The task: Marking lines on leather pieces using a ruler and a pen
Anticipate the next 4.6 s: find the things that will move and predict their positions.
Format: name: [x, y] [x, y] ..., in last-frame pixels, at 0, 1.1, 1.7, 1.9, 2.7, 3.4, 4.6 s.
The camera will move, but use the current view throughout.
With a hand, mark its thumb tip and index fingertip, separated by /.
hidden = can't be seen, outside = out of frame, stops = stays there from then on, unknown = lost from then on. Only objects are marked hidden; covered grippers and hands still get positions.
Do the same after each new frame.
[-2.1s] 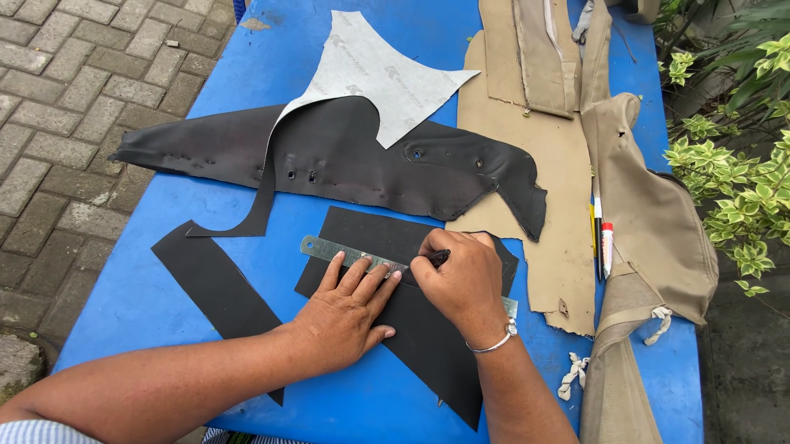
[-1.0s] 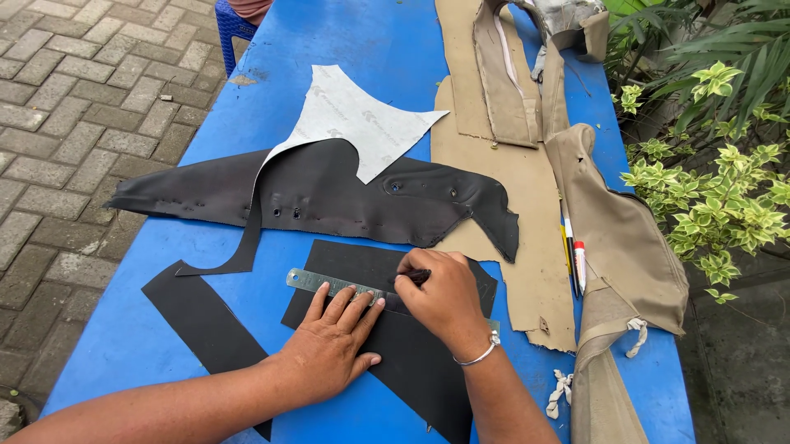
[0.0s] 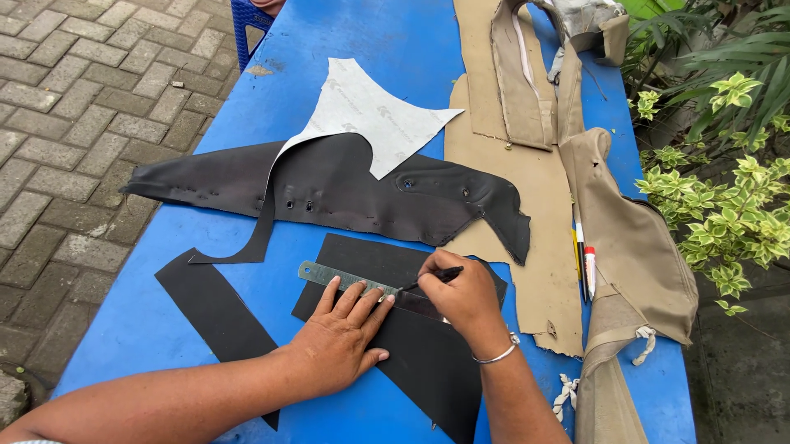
black pen: [434, 279] [415, 290] [413, 289] [468, 290] [425, 285] [426, 287] [454, 285]
right hand: [430, 279]/[423, 285] [401, 285]/[401, 282] [399, 283]/[397, 280] [462, 286]/[458, 291] [414, 278]/[410, 276] [412, 280]/[411, 281] [439, 279]/[437, 281]

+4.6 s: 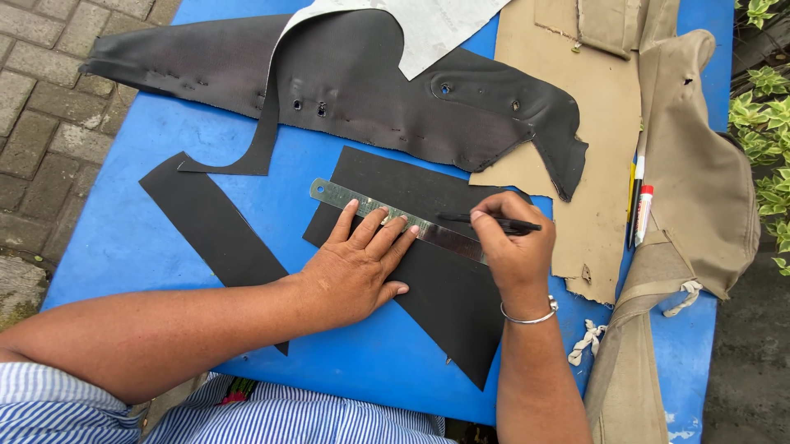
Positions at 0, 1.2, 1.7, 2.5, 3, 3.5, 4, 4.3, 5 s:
black pen: [491, 222] [500, 223] [502, 222] [462, 225] [467, 222] [465, 221] [465, 224] [477, 224] [448, 226]
right hand: [474, 213]/[472, 215] [483, 214]/[480, 213] [487, 214]/[483, 215] [445, 212]/[445, 212] [451, 211]/[451, 212] [451, 209]/[450, 213] [449, 212]/[450, 215] [464, 213]/[461, 214] [430, 216]/[430, 216]

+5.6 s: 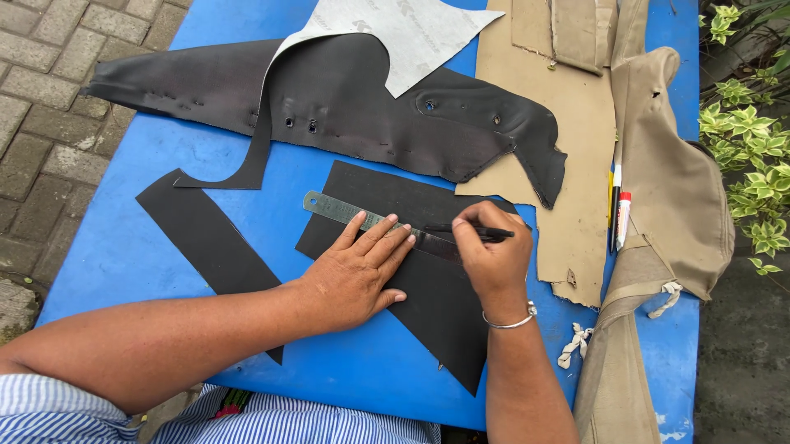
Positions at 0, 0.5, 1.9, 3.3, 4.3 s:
steel ruler: [417, 239] [416, 239] [434, 224] [426, 222] [426, 221]
black pen: [469, 231] [496, 227] [537, 237] [450, 195] [469, 194]
left hand: [407, 295]/[410, 241] [391, 250]/[397, 220] [407, 229]/[420, 221] [426, 261]/[423, 222] [435, 246]/[436, 225]
right hand: [457, 220]/[458, 225] [484, 211]/[482, 218] [524, 218]/[525, 230] [441, 186]/[440, 192] [456, 191]/[454, 198]

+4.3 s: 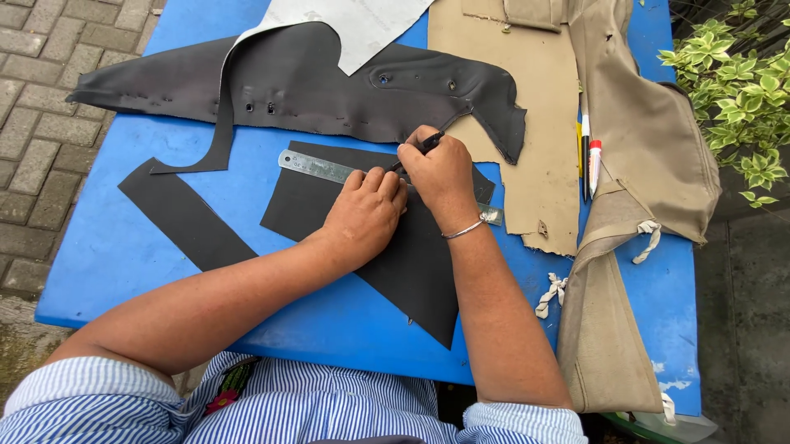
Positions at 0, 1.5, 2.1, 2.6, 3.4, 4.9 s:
steel ruler: [388, 185] [371, 184] [397, 189] [411, 192] [419, 194] [377, 187]
black pen: [417, 149] [401, 154] [406, 157] [470, 164] [500, 167] [494, 151]
left hand: [399, 208]/[398, 188] [427, 204]/[423, 212] [452, 256]/[440, 217] [455, 257]/[445, 208] [408, 205]/[407, 175] [359, 191]/[368, 188]
right hand: [403, 146]/[405, 155] [386, 157]/[393, 160] [391, 156]/[397, 160] [465, 160]/[464, 165] [496, 167]/[497, 171] [484, 146]/[486, 155]

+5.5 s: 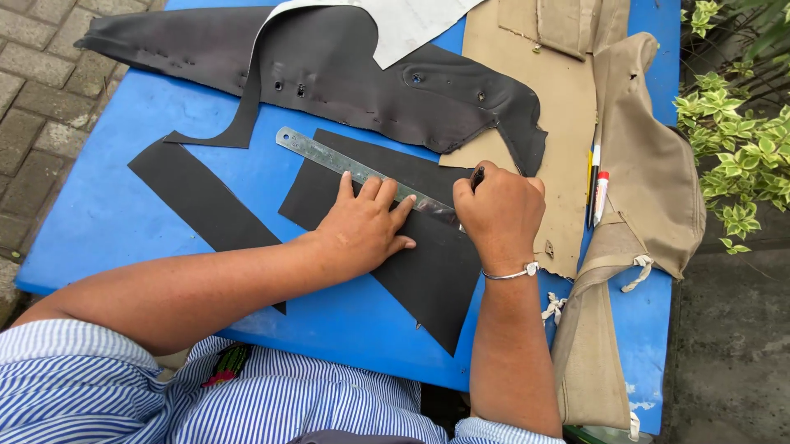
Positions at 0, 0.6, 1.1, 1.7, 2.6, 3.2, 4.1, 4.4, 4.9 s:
black pen: [476, 179] [417, 174] [385, 155] [382, 144] [458, 167] [459, 175] [409, 171] [407, 170] [452, 179]
right hand: [467, 185]/[478, 195] [404, 168]/[412, 174] [380, 143]/[384, 152] [370, 137]/[370, 143] [443, 165]/[452, 174] [451, 171]/[450, 176] [391, 166]/[388, 160] [391, 166]/[385, 158] [441, 172]/[439, 178]

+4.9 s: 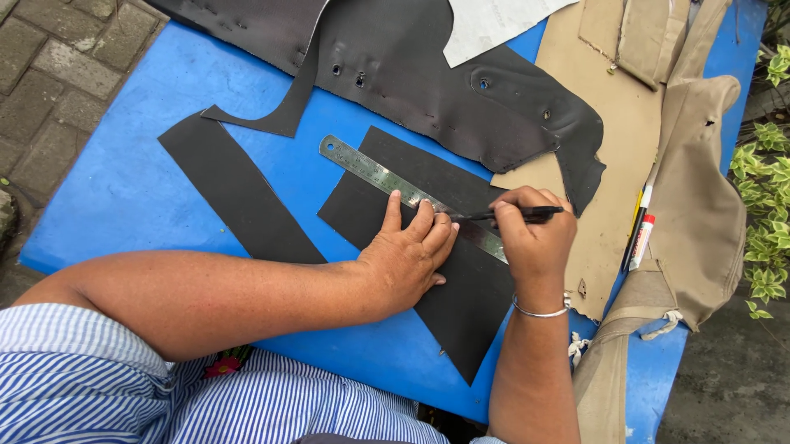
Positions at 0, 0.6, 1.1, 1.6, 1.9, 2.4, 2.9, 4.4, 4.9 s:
steel ruler: [425, 205] [424, 204] [427, 204] [431, 201] [429, 199] [438, 197] [440, 197] [444, 190] [443, 188]
black pen: [509, 213] [521, 214] [553, 208] [504, 203] [483, 204] [497, 200] [513, 203] [511, 198] [498, 194]
right hand: [498, 203]/[494, 209] [508, 204]/[502, 210] [543, 217]/[543, 224] [494, 189]/[485, 190] [467, 188]/[463, 189] [483, 187]/[481, 183] [500, 190]/[497, 187] [500, 189]/[495, 184] [487, 187]/[485, 179]

